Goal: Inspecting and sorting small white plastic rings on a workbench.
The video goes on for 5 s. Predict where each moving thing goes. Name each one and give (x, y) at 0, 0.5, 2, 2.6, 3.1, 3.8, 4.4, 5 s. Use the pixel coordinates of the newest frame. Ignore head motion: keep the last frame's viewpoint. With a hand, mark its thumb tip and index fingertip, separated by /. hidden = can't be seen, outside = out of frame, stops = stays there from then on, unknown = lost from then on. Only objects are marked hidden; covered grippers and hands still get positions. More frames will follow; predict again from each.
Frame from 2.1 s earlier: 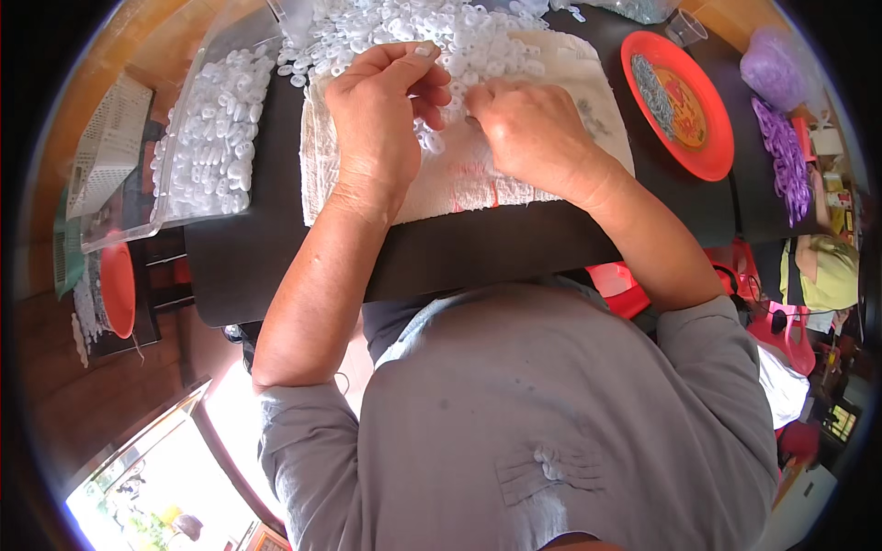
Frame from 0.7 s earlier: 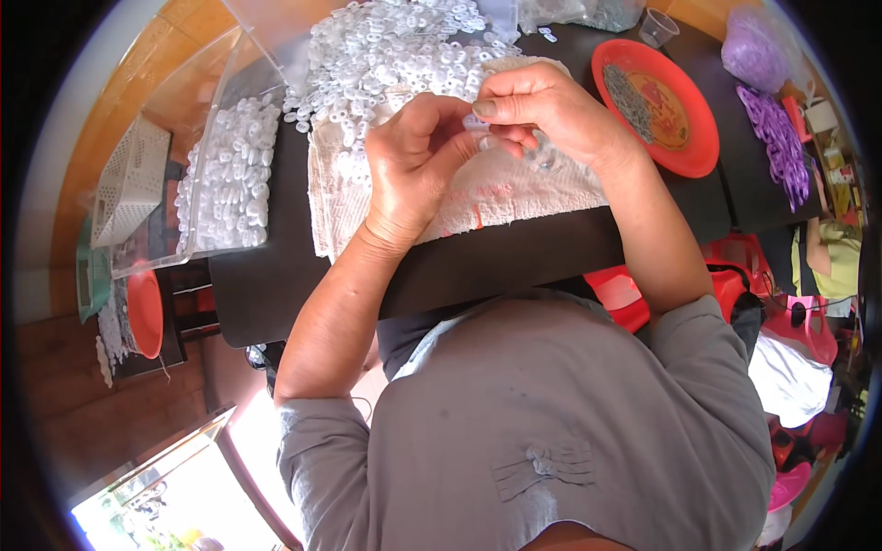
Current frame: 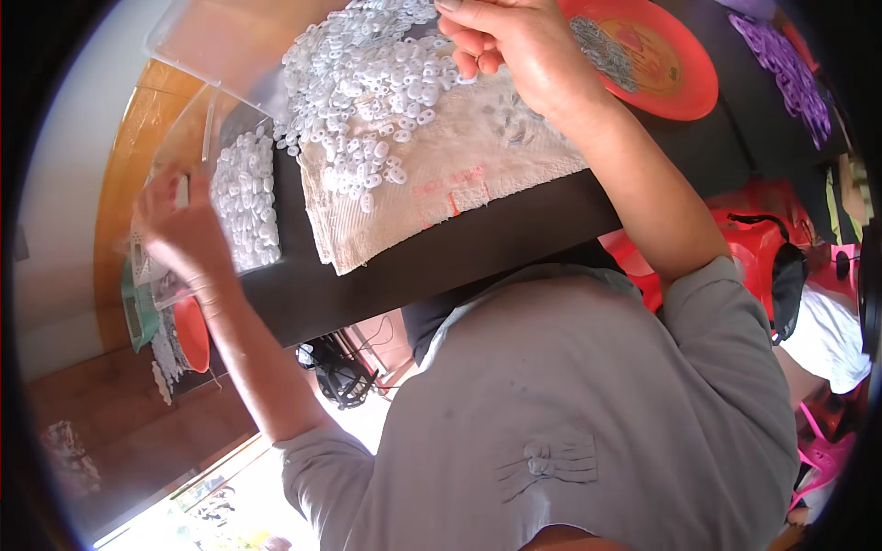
small white plastic ring: hidden hidden hidden (414, 86) (413, 92) (407, 90) (412, 90) (409, 106)
left hand: (188, 167)/(178, 162) (491, 105)/(488, 95) (385, 123)/(387, 119) (410, 93)/(404, 83) (409, 95)/(412, 97) (401, 97)/(409, 96) (407, 97)/(412, 99) (410, 106)/(412, 111)
right hand: outside/(465, 31) outside/(474, 7) (413, 63)/(426, 69) (420, 73)/(419, 79) (422, 79)/(418, 86) (419, 78)/(414, 82) (421, 80)/(418, 81) (414, 99)/(411, 103)

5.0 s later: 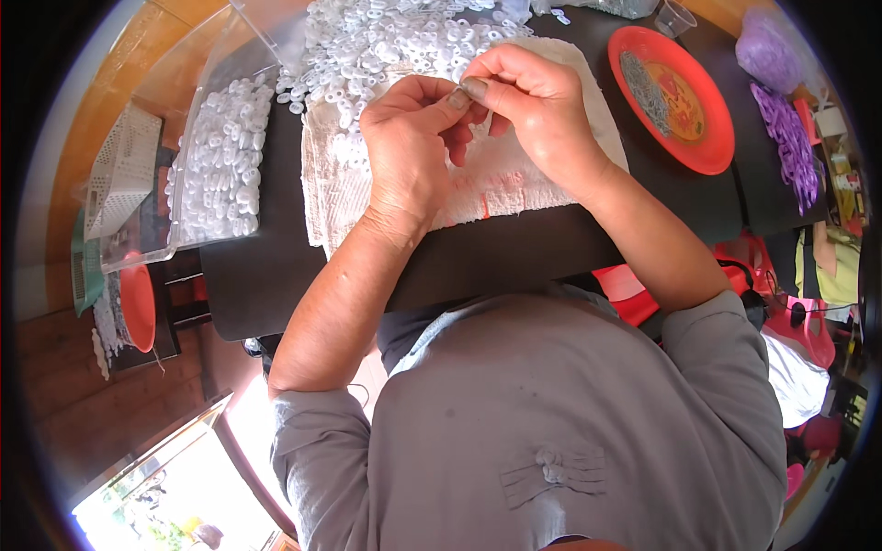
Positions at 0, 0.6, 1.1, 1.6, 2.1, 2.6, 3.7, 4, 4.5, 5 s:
small white plastic ring: (462, 91) (467, 77) (458, 83) (434, 66) (438, 71) (450, 77) (469, 82) (476, 76) (473, 84) (466, 84)
left hand: (464, 92)/(463, 97) (463, 82)/(465, 85) (455, 83)/(457, 88) (426, 67)/(427, 72) (430, 74)/(434, 76) (441, 77)/(444, 81) (460, 84)/(463, 88) (468, 78)/(467, 81) (468, 85)/(466, 89) (462, 86)/(463, 93)
right hand: (472, 86)/(467, 89) (486, 71)/(481, 64) (473, 77)/(467, 80) (469, 102)/(484, 96) (496, 107)/(494, 102) (487, 92)/(493, 93) (487, 76)/(481, 75) (498, 65)/(489, 66) (485, 76)/(484, 85) (476, 79)/(478, 90)

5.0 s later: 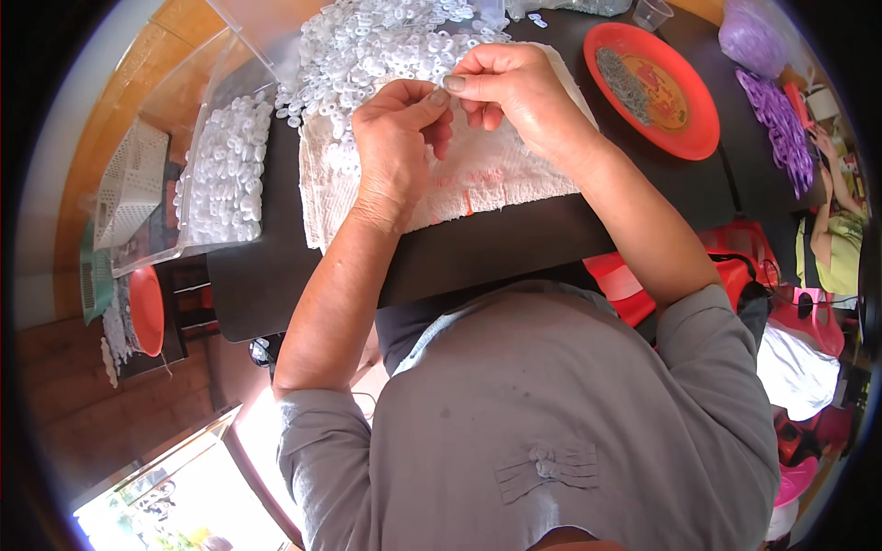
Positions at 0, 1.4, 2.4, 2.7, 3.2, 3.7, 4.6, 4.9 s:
small white plastic ring: (444, 88) (406, 63) (454, 83) (473, 103) (469, 109) (184, 90) hidden hidden
left hand: (441, 91)/(443, 98) (400, 70)/(412, 76) (441, 100)/(442, 78) (475, 121)/(470, 94) (479, 123)/(461, 103) (214, 82)/(190, 86) (504, 145)/(506, 135) (489, 106)/(484, 112)
right hand: (452, 83)/(455, 93) (467, 124)/(462, 120) (468, 89)/(484, 99) (475, 91)/(490, 108) (475, 94)/(479, 112) (511, 32)/(511, 55) (533, 1)/(534, 28) (519, 12)/(527, 41)

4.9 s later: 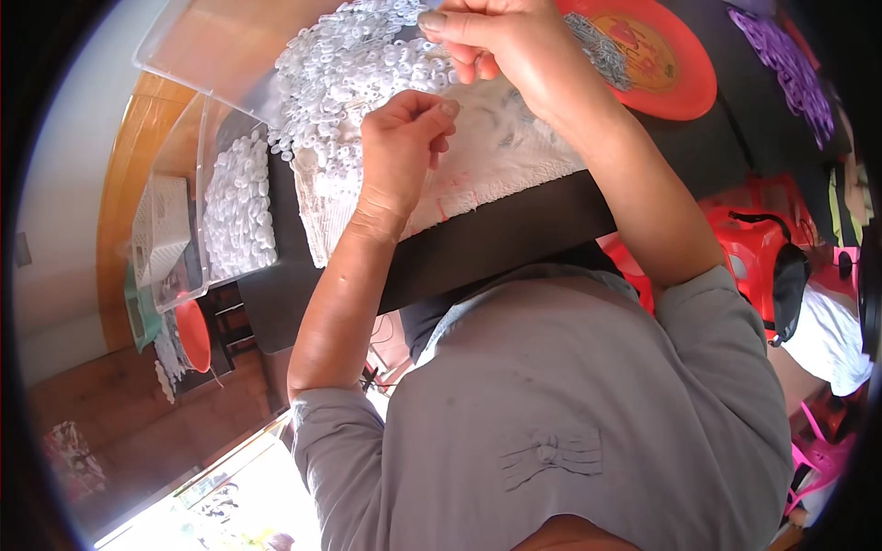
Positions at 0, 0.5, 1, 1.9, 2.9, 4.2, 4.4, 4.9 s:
left hand: (451, 107)/(451, 113) (418, 108)/(430, 112) (418, 112)/(425, 113) (412, 115)/(422, 117) (362, 195)/(332, 174) (385, 189)/(380, 180) (381, 193)/(373, 186) (372, 113)/(378, 110)
right hand: (426, 17)/(445, 43) (439, 87)/(448, 87) (441, 101)/(451, 104) (446, 108)/(434, 97) (417, 116)/(415, 109) (415, 120)/(416, 116) (416, 121)/(416, 115) (417, 100)/(411, 96)

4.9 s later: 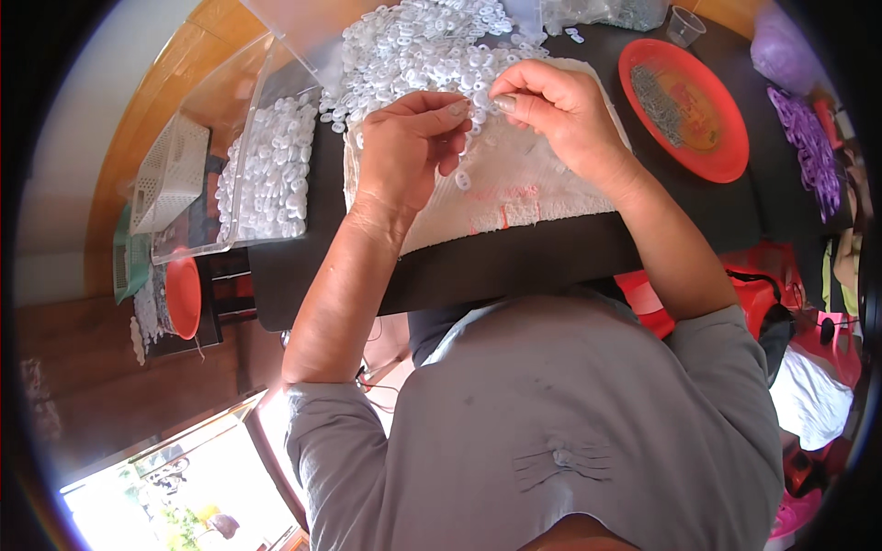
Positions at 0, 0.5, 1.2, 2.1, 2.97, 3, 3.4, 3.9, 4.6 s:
small white plastic ring: (470, 105) (486, 109) (481, 113) (419, 88) (475, 105) (476, 106) (479, 105) stops
small white plastic ring: hidden hidden hidden hidden (496, 89) (496, 89) (493, 93) (493, 95) (485, 104)
left hand: (459, 105)/(462, 104) (474, 111)/(478, 110) (474, 114)/(474, 117) (413, 92)/(414, 93) (465, 105)/(465, 106) (466, 106)/(467, 106) (469, 108)/(470, 110) (473, 111)/(471, 111) (477, 115)/(474, 115)
right hand: (507, 106)/(501, 101) (512, 104)/(501, 96) (501, 107)/(496, 106) (485, 166)/(464, 166) (506, 85)/(498, 90) (505, 87)/(498, 91) (501, 92)/(495, 98) (504, 92)/(497, 100) (492, 102)/(489, 112)

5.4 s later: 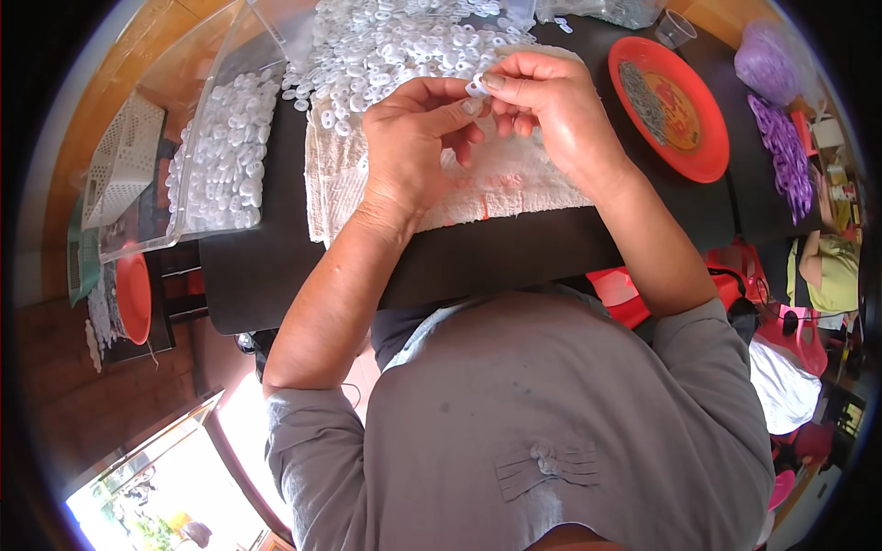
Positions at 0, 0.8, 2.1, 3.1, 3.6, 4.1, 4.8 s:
small white plastic ring: (475, 88) (427, 78) (499, 105) hidden hidden hidden hidden
small white plastic ring: (478, 84) (427, 78) (499, 103) hidden hidden hidden hidden
left hand: (469, 98)/(467, 92) (415, 82)/(419, 71) (507, 127)/(494, 96) (414, 114)/(413, 105) (500, 138)/(496, 127) (467, 81)/(476, 94) (427, 118)/(423, 117)
right hand: (492, 78)/(485, 91) (488, 139)/(473, 127) (510, 91)/(517, 110) (522, 42)/(539, 79) (527, 43)/(542, 76) (487, 88)/(481, 77) (487, 80)/(485, 83)

